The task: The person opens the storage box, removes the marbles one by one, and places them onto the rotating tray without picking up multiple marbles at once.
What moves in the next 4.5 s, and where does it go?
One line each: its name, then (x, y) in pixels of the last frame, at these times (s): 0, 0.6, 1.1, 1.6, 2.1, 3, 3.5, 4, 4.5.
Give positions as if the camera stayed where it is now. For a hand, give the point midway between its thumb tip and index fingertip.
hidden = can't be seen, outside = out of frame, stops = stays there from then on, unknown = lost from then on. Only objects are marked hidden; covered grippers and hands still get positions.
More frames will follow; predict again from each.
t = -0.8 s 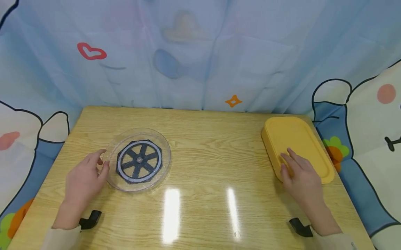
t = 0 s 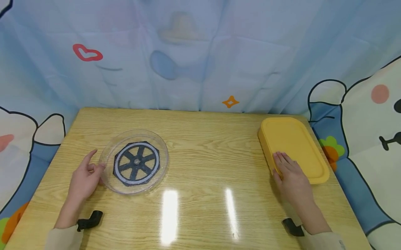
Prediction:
yellow storage box: (290, 154) (287, 155) (276, 156) (259, 158) (241, 160) (231, 160) stops
yellow box lid: (294, 150) (290, 150) (278, 152) (261, 154) (242, 156) (232, 157) (239, 147) (271, 143) (284, 150)
left hand: (115, 154) (122, 157) (125, 158) stops
right hand: (282, 162) (274, 164) (263, 165) (246, 169) (229, 169) (218, 171) (240, 158) (301, 143) (321, 150)

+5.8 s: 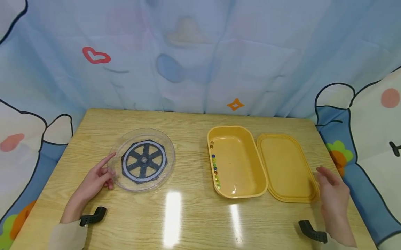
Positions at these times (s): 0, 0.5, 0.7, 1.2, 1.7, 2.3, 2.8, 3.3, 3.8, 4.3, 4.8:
amber glass marble: (212, 143) (212, 143) (212, 143) (212, 143) (212, 143) (212, 144) (213, 143) (215, 134) (192, 136) (163, 153) hidden
right hand: (326, 167) (298, 149) (283, 142) (241, 133) (226, 139) (222, 142) (224, 140) (225, 134) (203, 137) (176, 152) (178, 152)

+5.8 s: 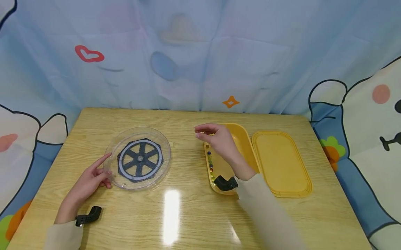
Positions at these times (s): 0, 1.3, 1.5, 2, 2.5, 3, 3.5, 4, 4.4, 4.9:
amber glass marble: (207, 147) (208, 147) (208, 146) (209, 145) (211, 136) (198, 136) (171, 146) (154, 158) (152, 159) (121, 186)
right hand: (206, 132) (218, 144) (218, 145) (219, 144) (222, 137) (210, 136) (183, 147) (166, 158) (165, 159) (176, 150)

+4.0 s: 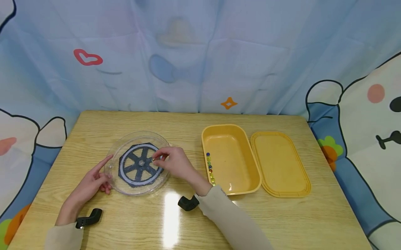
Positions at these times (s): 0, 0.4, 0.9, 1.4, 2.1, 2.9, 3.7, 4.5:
amber glass marble: (153, 160) (151, 161) (121, 188) stops
blue glass marble: (208, 154) (208, 154) (208, 154) (208, 154) (208, 154) (208, 155) (209, 153) (203, 147)
right hand: (166, 160) (165, 161) (175, 151) (193, 138) (218, 138) (218, 153) (220, 152) (214, 148)

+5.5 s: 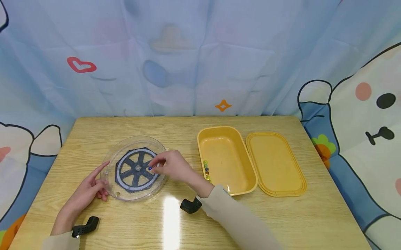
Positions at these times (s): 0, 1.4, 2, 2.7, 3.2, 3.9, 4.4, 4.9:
blue glass marble: (150, 168) (117, 188) stops
yellow-green glass marble: (206, 162) (206, 162) (206, 162) (205, 162) (205, 161) (205, 154) (191, 150) (165, 161)
right hand: (163, 168) (186, 148) (212, 141) (216, 160) (216, 160) (215, 153) (203, 150) (177, 162)

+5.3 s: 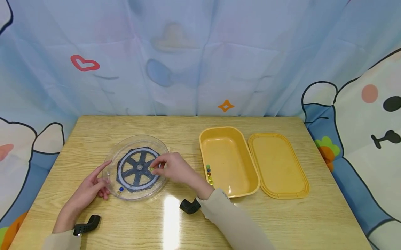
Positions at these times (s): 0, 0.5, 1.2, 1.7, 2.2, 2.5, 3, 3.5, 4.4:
yellow-green glass marble: (151, 169) (123, 190) stops
green glass marble: (208, 167) (208, 167) (208, 167) (208, 167) (208, 167) (208, 166) (208, 166) (208, 162) (184, 152)
right hand: (164, 169) (164, 170) (186, 150) (211, 148) (218, 159) (218, 163) (219, 164) (218, 160) (196, 152)

